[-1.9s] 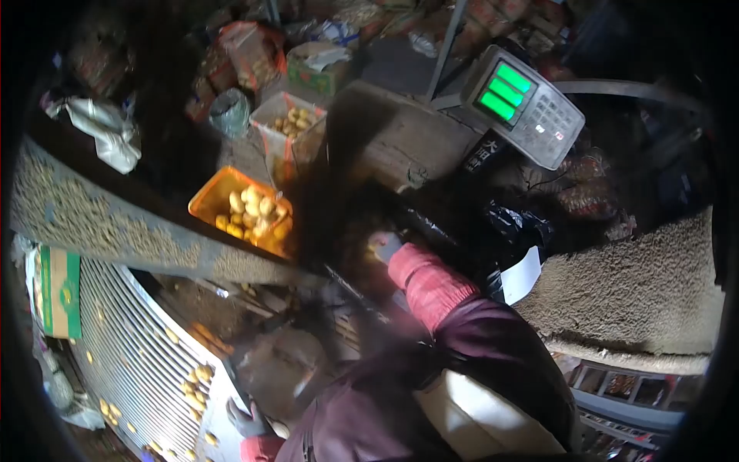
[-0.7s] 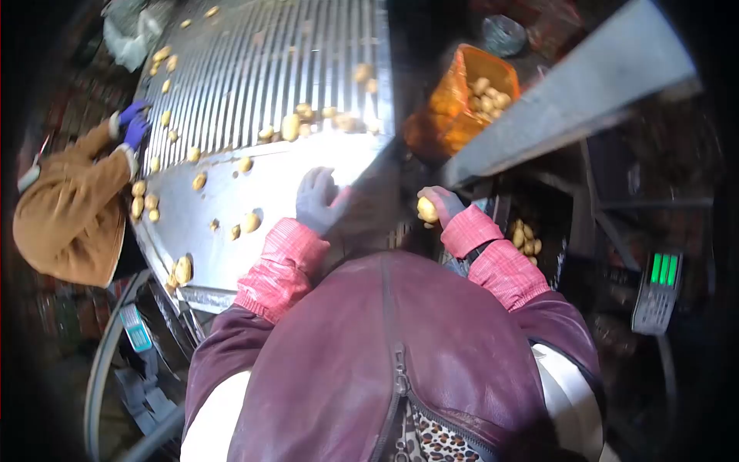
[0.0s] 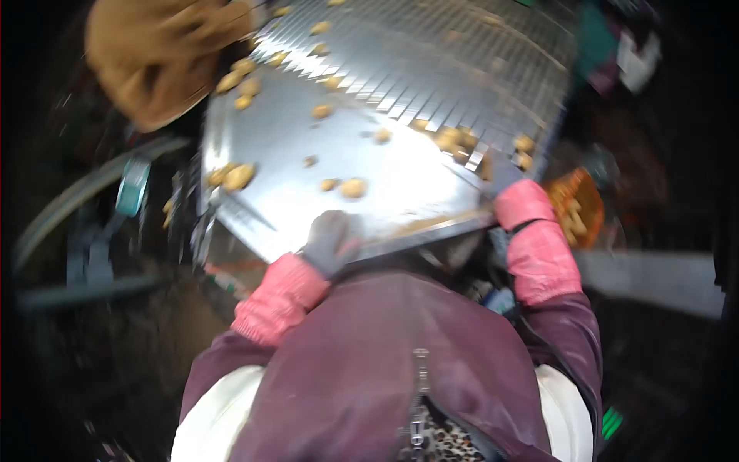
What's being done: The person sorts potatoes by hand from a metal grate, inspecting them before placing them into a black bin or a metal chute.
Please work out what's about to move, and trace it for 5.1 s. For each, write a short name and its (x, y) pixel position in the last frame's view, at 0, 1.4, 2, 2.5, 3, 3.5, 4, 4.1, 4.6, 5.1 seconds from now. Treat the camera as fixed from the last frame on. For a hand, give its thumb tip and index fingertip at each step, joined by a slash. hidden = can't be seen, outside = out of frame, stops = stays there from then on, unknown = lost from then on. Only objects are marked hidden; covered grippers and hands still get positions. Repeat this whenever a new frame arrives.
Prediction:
large oblong yellow potato: (239, 177) (241, 175) (327, 163) (521, 195) (544, 198) hidden hidden hidden hidden hidden
oval yellow potato: hidden (348, 189) (348, 189) (348, 189) (348, 189) (348, 189) (348, 189) (348, 189) (344, 189) (296, 172)
small yellow potato: hidden hidden hidden hidden (512, 194) (512, 194) (496, 187) (496, 184) (389, 173) hidden
left hand: (354, 243)/(348, 220) (249, 184)/(233, 167) (327, 184)/(312, 152) (365, 231)/(362, 210) (366, 229)/(363, 212) (360, 229)/(359, 213) (358, 229)/(353, 216) (358, 228)/(352, 215) (371, 228)/(371, 205) (289, 223)/(278, 207)
right hand: (485, 183)/(486, 147) (456, 167)/(455, 142) (373, 181)/(369, 167) (536, 168)/(508, 168) (559, 189)/(547, 182) (586, 177)/(579, 171) (495, 192)/(495, 181) (497, 186)/(492, 179) (387, 180)/(384, 169) (419, 140)/(415, 122)

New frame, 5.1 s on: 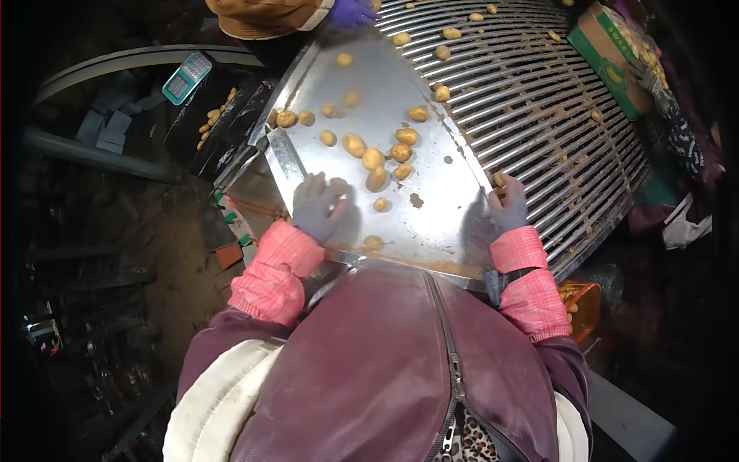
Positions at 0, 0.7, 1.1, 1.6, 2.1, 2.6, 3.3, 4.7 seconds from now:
oval yellow potato: (353, 144) hidden hidden (356, 152) (355, 167) (432, 211) (517, 332) hidden
oval yellow potato: (373, 159) (370, 158) (369, 158) (371, 135) (375, 145) (451, 195) (526, 305) hidden
left hand: (341, 204)/(338, 183) (354, 159)/(369, 144) (363, 133)/(353, 141) (363, 124)/(377, 130) (347, 139)/(383, 120) (424, 167)/(451, 171) (443, 287)/(454, 270) (420, 263)/(435, 232)
right hand: (494, 192)/(500, 176) (446, 201)/(442, 179) (467, 217)/(467, 200) (466, 214)/(466, 199) (460, 223)/(459, 207) (471, 202)/(451, 198) (534, 311)/(526, 286) (466, 442)/(468, 441)

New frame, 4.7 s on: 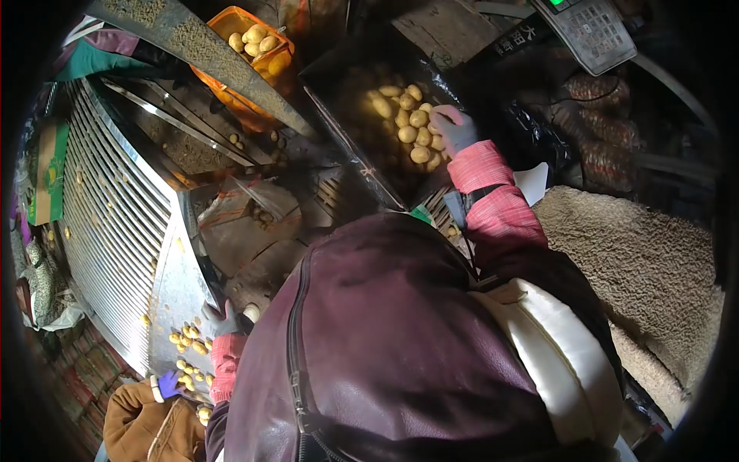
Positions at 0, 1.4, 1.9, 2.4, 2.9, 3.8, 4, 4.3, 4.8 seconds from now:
round yellow potato: hidden (183, 274) (156, 314) (167, 322) (167, 322) hidden hidden hidden hidden
tan oval potato: hidden hidden hidden hidden hidden hidden hidden (104, 224) (115, 260)
left hand: (228, 301)/(204, 299) (222, 308)/(212, 306) (223, 309)/(206, 304) (224, 308)/(200, 305) (208, 312)/(202, 301) (203, 316)/(195, 318) (191, 321)/(191, 320) (191, 321)/(191, 320) (152, 329)/(155, 315)
right hand: (428, 115)/(427, 109) (186, 279)/(183, 268) (141, 304)/(150, 310) (160, 305)/(163, 299) (169, 254)/(158, 253) (111, 215)/(107, 209) (101, 217)/(93, 215) (108, 216)/(98, 216) (122, 265)/(110, 260)

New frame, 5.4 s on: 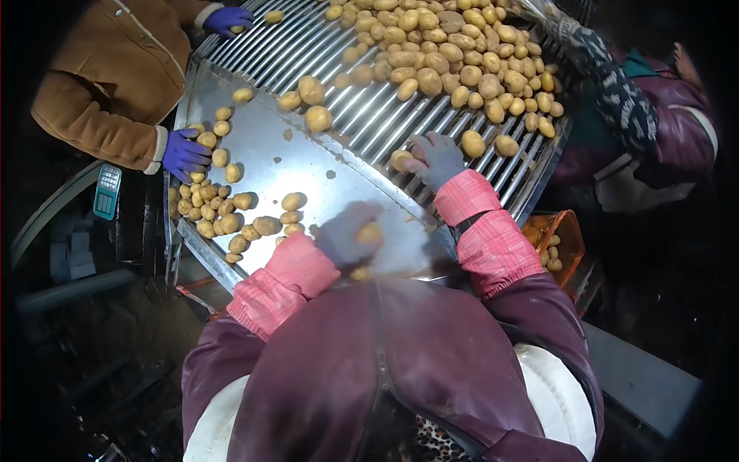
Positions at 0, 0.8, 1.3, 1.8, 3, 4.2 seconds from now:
large round potato: (318, 118) (318, 118) (323, 122) (360, 194) hidden hidden
plump yellow potato: (472, 143) (436, 192) (407, 192) (400, 212) hidden hidden
left hand: (376, 235)/(376, 212) (338, 175)/(337, 159) (329, 134)/(325, 107) (352, 187)/(374, 193) (569, 274)/(564, 256) (327, 297)/(327, 283)
right hand: (407, 164)/(414, 139) (451, 196)/(439, 164) (414, 214)/(416, 181) (404, 240)/(410, 196) (509, 282)/(523, 271) (391, 194)/(382, 181)

